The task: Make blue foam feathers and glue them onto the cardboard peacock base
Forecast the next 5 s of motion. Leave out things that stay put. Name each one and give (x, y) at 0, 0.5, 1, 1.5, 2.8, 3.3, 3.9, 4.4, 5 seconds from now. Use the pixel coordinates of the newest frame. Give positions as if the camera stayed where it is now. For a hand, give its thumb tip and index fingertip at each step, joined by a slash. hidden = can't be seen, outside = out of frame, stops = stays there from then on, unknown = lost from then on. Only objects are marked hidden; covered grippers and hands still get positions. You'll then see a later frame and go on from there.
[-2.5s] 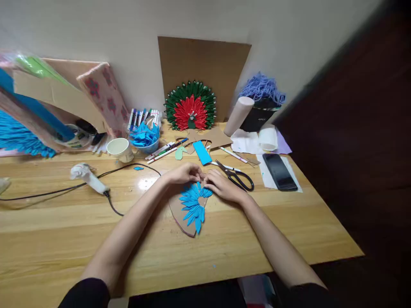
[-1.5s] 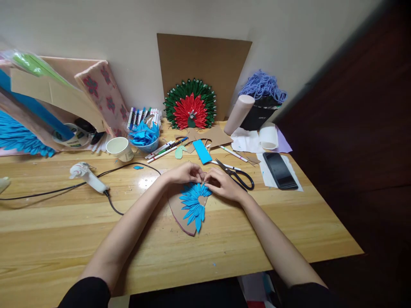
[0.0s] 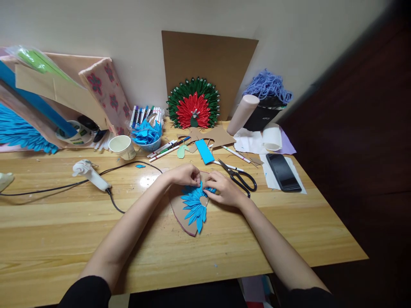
cardboard fan base with blue feathers: (192, 205) (193, 206) (193, 206) (193, 206) (210, 150) (205, 155) (210, 157) (214, 160) (215, 162)
small blue foam feather: (140, 166) (140, 166) (140, 166) (140, 166) (140, 166) (140, 166) (140, 166) (140, 166) (45, 199)
left hand: (198, 186)/(198, 185) (199, 184)/(198, 184) (199, 185)/(198, 184) (200, 185)/(198, 184) (203, 212)/(210, 200) unknown
right hand: (206, 191)/(203, 192) (205, 189)/(201, 191) (204, 188)/(202, 191) (204, 189)/(200, 192) (232, 161)/(229, 160) (228, 163)/(226, 162) (232, 162)/(230, 158) (232, 164)/(231, 156) (110, 188)/(111, 179)

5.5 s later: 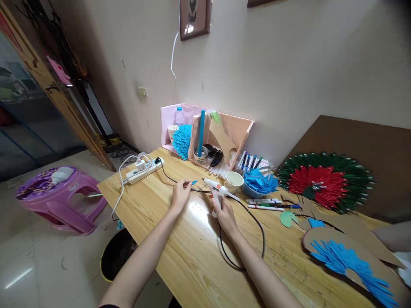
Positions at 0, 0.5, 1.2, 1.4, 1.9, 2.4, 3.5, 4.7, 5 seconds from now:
cardboard fan base with blue feathers: (350, 264) (350, 264) (350, 264) (350, 264) (350, 264) (350, 264) (334, 248) (293, 289) (293, 291)
small blue foam feather: (194, 182) (196, 185) (196, 186) (196, 186) (197, 185) (213, 198) (374, 263) (322, 263) (319, 263)
left hand: (192, 182)/(192, 183) (194, 184)/(194, 185) (194, 185)/(195, 185) (195, 185)/(195, 186) (195, 185)/(194, 185) (210, 198)/(208, 195) (379, 269)/(364, 262) (321, 252)/(324, 254) (319, 254)/(321, 255)
right hand: (213, 199)/(210, 200) (212, 203)/(209, 204) (212, 202)/(210, 206) (212, 202)/(209, 202) (216, 200)/(211, 201) (213, 205)/(214, 198) (402, 282)/(398, 283) (328, 280)/(328, 276) (329, 280)/(328, 279)

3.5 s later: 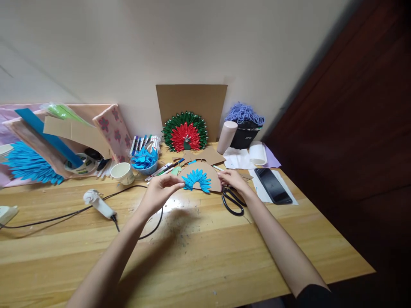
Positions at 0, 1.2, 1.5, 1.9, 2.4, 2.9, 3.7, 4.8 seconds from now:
cardboard fan base with blue feathers: (200, 177) (187, 221) stops
small blue foam feather: (184, 182) (187, 195) (187, 196) (188, 196) (189, 198) (190, 200) stops
left hand: (186, 184)/(184, 184) (185, 189)/(189, 188) (186, 190)/(189, 189) (186, 191)/(189, 189) (188, 194)/(192, 190) (191, 195)/(194, 192) stops
right hand: (217, 175)/(217, 176) (194, 201)/(194, 198) (195, 200)/(195, 200) (195, 201)/(194, 202) (197, 201)/(196, 202) (197, 201)/(195, 201) (196, 202)/(191, 202) (195, 203)/(190, 204)

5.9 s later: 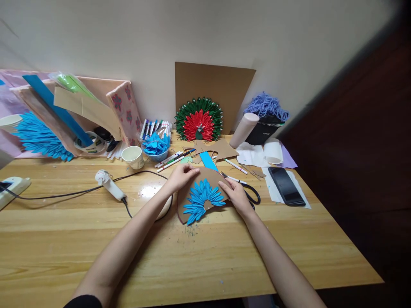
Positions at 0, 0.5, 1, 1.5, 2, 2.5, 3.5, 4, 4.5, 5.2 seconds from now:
cardboard fan base with blue feathers: (201, 195) (204, 185) (234, 163) (240, 164) stops
blue foam sheet: (207, 160) (207, 160) (207, 160) (212, 159) (216, 163) (233, 186) (221, 204) (212, 198) (207, 194) (199, 194)
left hand: (201, 171)/(198, 173) (194, 163)/(196, 171) (179, 163)/(183, 163) (213, 162)/(206, 165) (211, 163)/(207, 167) (217, 184)/(210, 181) (210, 196)/(212, 195) (205, 191)/(203, 198) (191, 189)/(189, 179) (161, 171)/(158, 173)
right hand: (220, 182)/(216, 178) (226, 177)/(221, 176) (255, 171)/(250, 172) (254, 171)/(252, 172) (262, 171)/(275, 167) (230, 184)/(227, 186) (218, 194)/(227, 197) (211, 195)/(217, 186) (218, 190)/(219, 181) (216, 194)/(212, 198)

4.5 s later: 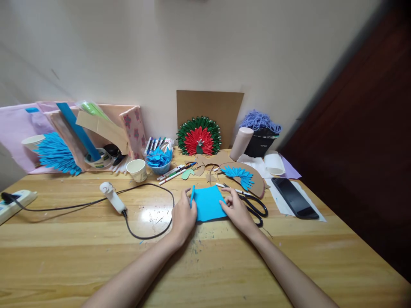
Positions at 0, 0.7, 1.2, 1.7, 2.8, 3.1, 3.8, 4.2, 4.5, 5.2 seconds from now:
blue foam sheet: (209, 204) (201, 203) (196, 193) (196, 193) (201, 196) (199, 199) (197, 202) stops
white marker with red tip: (171, 178) (171, 179) (233, 201) (270, 195) (232, 208) (233, 212) (229, 211) stops
left hand: (193, 200)/(190, 190) (163, 183)/(160, 185) (213, 207)/(212, 207) (193, 190)/(193, 199) (196, 202)/(205, 196) (195, 207)/(205, 201) (201, 211)/(210, 201) stops
right hand: (221, 201)/(221, 191) (218, 203)/(214, 208) (219, 201)/(216, 202) (249, 185)/(244, 183) (223, 204)/(225, 200) (220, 203)/(213, 201) (214, 210)/(213, 208) (215, 210)/(214, 210) stops

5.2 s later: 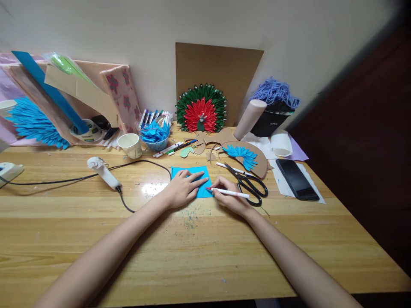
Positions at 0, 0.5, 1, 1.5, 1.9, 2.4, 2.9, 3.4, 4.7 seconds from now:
blue foam sheet: (194, 181) (194, 181) (194, 182) (194, 182) (194, 182) (194, 181) (195, 182) hidden (202, 179)
white marker with red tip: (229, 192) (230, 191) (235, 188) (240, 182) (229, 188) (235, 189) (234, 187) (227, 194) (238, 186)
right hand: (214, 191)/(213, 191) (215, 189)/(215, 189) (216, 189)/(222, 193) (222, 183)/(223, 186) (214, 186)/(214, 187) (217, 188)/(220, 191) (217, 183)/(219, 185) (213, 191)/(213, 192) (226, 175)/(217, 169)

